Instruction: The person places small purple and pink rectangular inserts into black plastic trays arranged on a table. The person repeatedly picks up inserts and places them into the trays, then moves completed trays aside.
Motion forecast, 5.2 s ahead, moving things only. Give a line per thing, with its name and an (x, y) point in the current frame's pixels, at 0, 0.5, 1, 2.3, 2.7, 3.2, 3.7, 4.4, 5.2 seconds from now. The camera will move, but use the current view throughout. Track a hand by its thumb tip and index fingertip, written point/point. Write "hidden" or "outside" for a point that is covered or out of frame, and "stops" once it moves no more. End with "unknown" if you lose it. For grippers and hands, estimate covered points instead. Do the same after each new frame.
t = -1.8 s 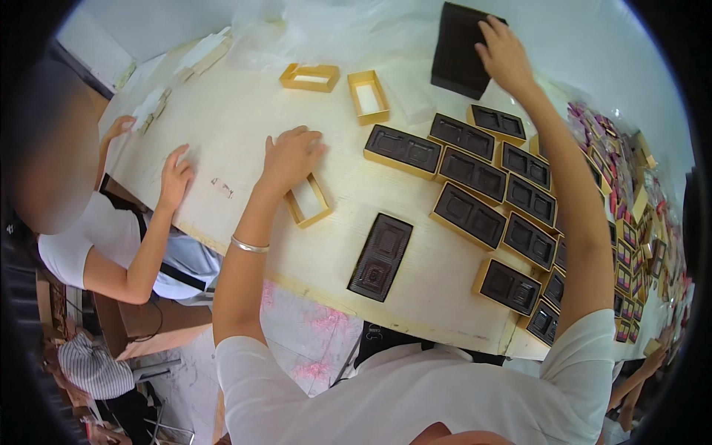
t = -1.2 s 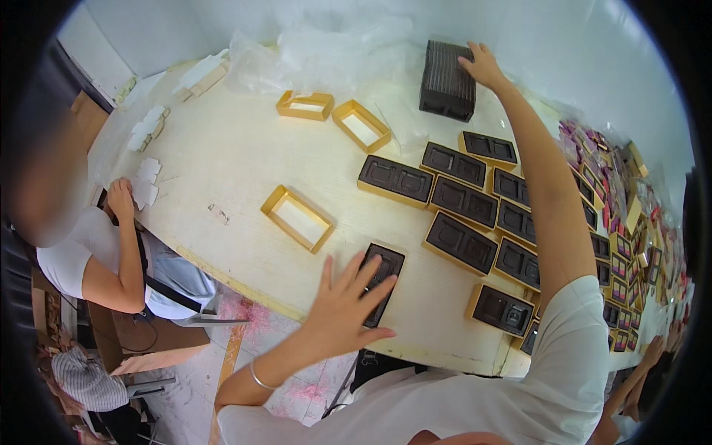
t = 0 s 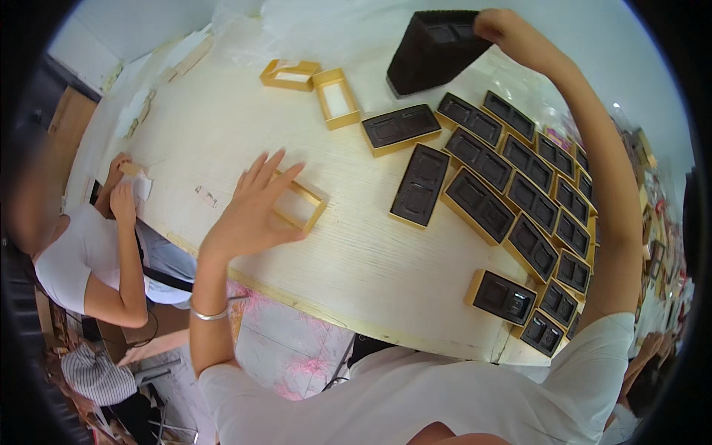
gold cardboard box: (296, 202) (368, 259) (396, 261) (457, 267) (458, 281) stops
black plastic tray: hidden hidden (500, 170) (458, 265) (459, 282) stops
gold cardboard box: (336, 98) (336, 98) (336, 98) (336, 98) (316, 140) (335, 261) (362, 261) (369, 271) (393, 228)
black plastic tray: hidden hidden hidden hidden hidden outside (395, 251) (368, 266) (393, 224)
stack of black trays: (436, 51) (438, 40) hidden (450, 41) stops
left hand: (299, 226)/(300, 169) (344, 281)/(355, 237) (377, 280)/(370, 230) (414, 175)/(381, 126) (346, 165)/(332, 171) (334, 306)/(308, 232) (351, 279)/(334, 221) (358, 286)/(350, 235) (367, 230)/(365, 174)
right hand: (481, 36)/(483, 35) (469, 16)/(466, 13) (503, 118)/(495, 114) (465, 277)/(469, 240) (468, 18)/(474, 6) outside (405, 237)/(383, 211) (375, 264)/(374, 228) (422, 257)/(429, 228)

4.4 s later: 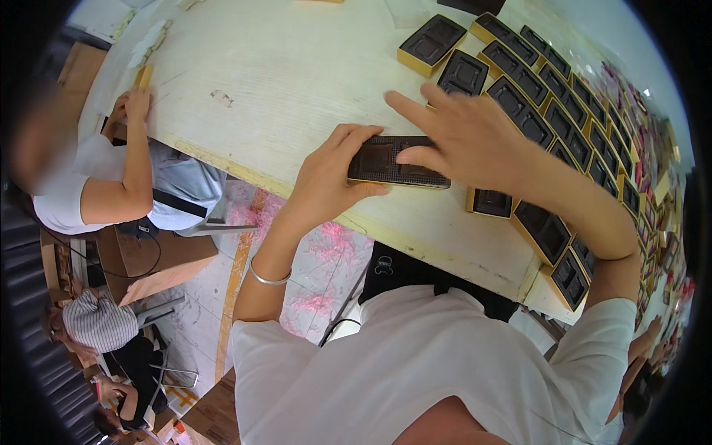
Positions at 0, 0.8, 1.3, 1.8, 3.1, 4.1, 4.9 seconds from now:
gold cardboard box: (398, 168) (426, 129) (464, 120) stops
black plastic tray: (398, 161) (426, 125) (465, 119) stops
gold cardboard box: outside outside (340, 10) (360, 117) (328, 109) (346, 92) (346, 92)
black plastic tray: hidden hidden hidden outside (318, 105) (354, 89) (354, 89)
left hand: (383, 190)/(379, 129) (397, 127)/(399, 71) (344, 23)/(339, 24) (344, 153)/(338, 89) (328, 130)/(316, 81) (492, 276)/(509, 262) (551, 288)/(560, 254)
right hand: (407, 155)/(408, 119) (456, 165)/(464, 135) outside unknown

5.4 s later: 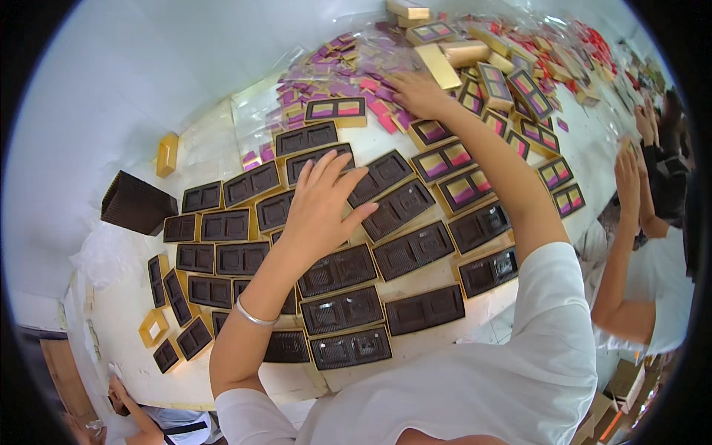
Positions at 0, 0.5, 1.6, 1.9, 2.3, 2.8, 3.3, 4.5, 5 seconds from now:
bunch of purple and gold inserts: hidden hidden (358, 81) (334, 67) (346, 180) (381, 262) (360, 267) (373, 285) (354, 291)
purple and gold insert: hidden hidden hidden hidden hidden (467, 266) (475, 227) (468, 232) (468, 232)
purple and gold insert: hidden hidden hidden hidden hidden hidden hidden (512, 269) (474, 274)
left hand: (369, 205)/(360, 172) (378, 112)/(379, 96) (346, 40)/(360, 54) (326, 47)/(335, 50) (343, 134)/(356, 133) (395, 239)/(410, 215) (373, 242)/(386, 220) (394, 277)/(405, 245) (367, 277)/(383, 249)
right hand: (395, 95)/(389, 78) (378, 43)/(393, 33) (343, 56)/(335, 66) (324, 39)/(321, 56) (354, 171)/(339, 152) (472, 269)/(477, 258) (484, 229)/(480, 205) (511, 275)/(509, 263) (478, 284)/(477, 276)

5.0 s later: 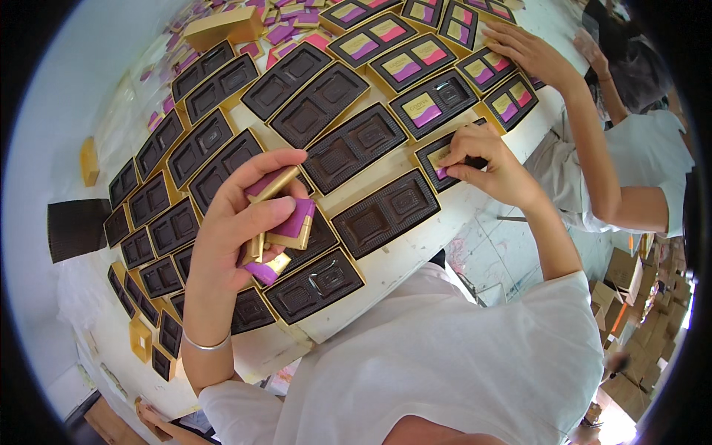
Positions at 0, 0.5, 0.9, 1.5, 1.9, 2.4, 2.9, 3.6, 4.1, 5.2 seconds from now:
bunch of purple and gold inserts: (276, 225) (308, 252) (264, 223) (250, 199) (247, 201) (241, 197) (247, 189) (249, 212) (249, 204) (271, 225)
purple and gold insert: hidden (315, 206) (305, 75) (264, 77) (258, 85) (269, 96) stops
purple and gold insert: hidden hidden hidden hidden hidden hidden (261, 154) (318, 121) (303, 124) (297, 121)
left hand: (282, 200)/(303, 156) (329, 227)/(329, 156) (272, 181)/(285, 148) (253, 149)/(265, 124) (247, 148)/(263, 129) (240, 145)/(256, 129) (235, 123)/(257, 118) (252, 147)/(272, 143) (237, 132)/(265, 130) (300, 160)/(317, 169)
right hand: (451, 175)/(446, 165) (359, 207)/(323, 190) (317, 81)/(299, 71) (283, 80)/(264, 72) (276, 89)/(271, 82) (285, 100)/(274, 93) (285, 138)/(245, 122) (323, 125)/(306, 112) (321, 127)/(308, 120) (359, 175)/(335, 166)

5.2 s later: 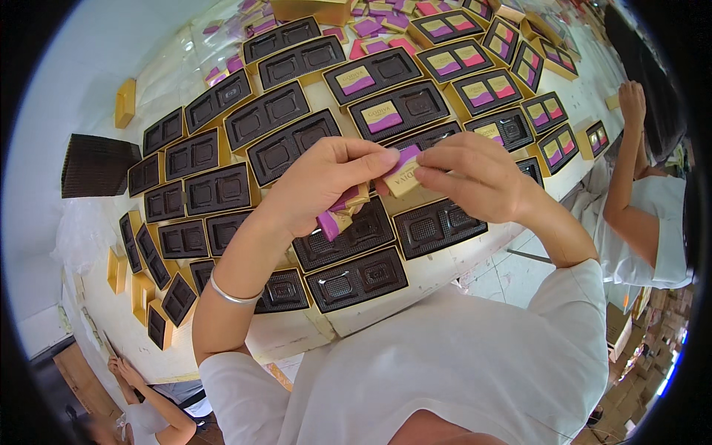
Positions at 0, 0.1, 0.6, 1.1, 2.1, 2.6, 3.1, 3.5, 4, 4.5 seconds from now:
bunch of purple and gold inserts: (343, 209) (336, 210) (346, 213) (351, 195) (347, 247) (306, 266) (289, 245) (258, 274) hidden hidden
purple and gold insert: (403, 170) (419, 171) (413, 153) (402, 166) stops
purple and gold insert: hidden hidden hidden hidden (408, 213) (423, 231) stops
purple and gold insert: hidden hidden hidden hidden hidden hidden hidden (284, 207) (265, 65) (276, 44)
purple and gold insert: hidden hidden hidden hidden hidden hidden hidden hidden (232, 266) (215, 268)
left hand: (393, 154)/(398, 167) (395, 160)/(400, 169) (387, 145)/(386, 160) (365, 122)/(377, 144) (392, 193)/(397, 210) (336, 199)/(356, 217) (263, 156)/(316, 162) (231, 178)/(262, 144) (204, 192)/(210, 161) (179, 196)/(191, 167)
right hand: (437, 182)/(423, 169) (445, 179)/(431, 165) (430, 175)/(418, 154) (413, 170)/(407, 158) (433, 238)/(418, 207) (437, 247)/(429, 232) (420, 221)/(413, 199) (312, 204)/(266, 199) (285, 83)/(265, 64) (275, 42)/(279, 35)

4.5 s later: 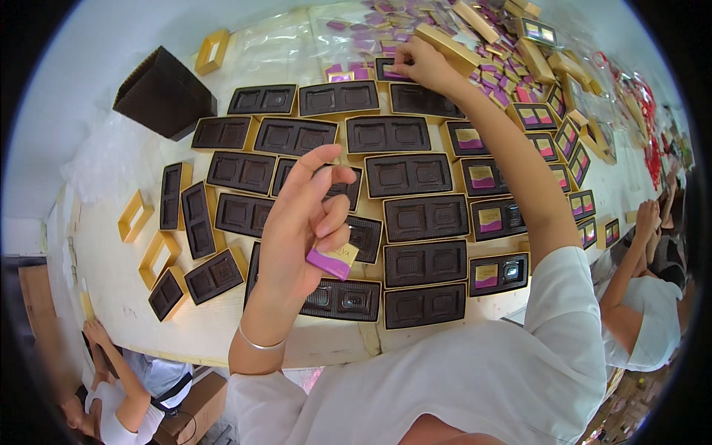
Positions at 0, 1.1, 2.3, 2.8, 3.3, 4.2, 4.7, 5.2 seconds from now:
purple and gold insert: (332, 259) (325, 240) (418, 101) (412, 99) stops
bunch of purple and gold inserts: hidden hidden hidden hidden hidden (358, 195) (371, 229) (303, 182)
purple and gold insert: hidden hidden hidden hidden hidden hidden (401, 189) (369, 137)
left hand: (320, 173)/(336, 151) (272, 158)/(300, 147) (254, 178)/(277, 165) (252, 181)/(275, 172) (268, 183)/(283, 181) (345, 162)/(385, 157) (375, 169)/(398, 167) (281, 140)/(307, 129)
right hand: (396, 68)/(400, 63) (390, 67)/(392, 62) (424, 108)/(423, 97) (426, 81)/(426, 74) (468, 71)/(466, 50) (370, 208)/(348, 179) (427, 193)/(407, 166) (381, 145)/(374, 130)

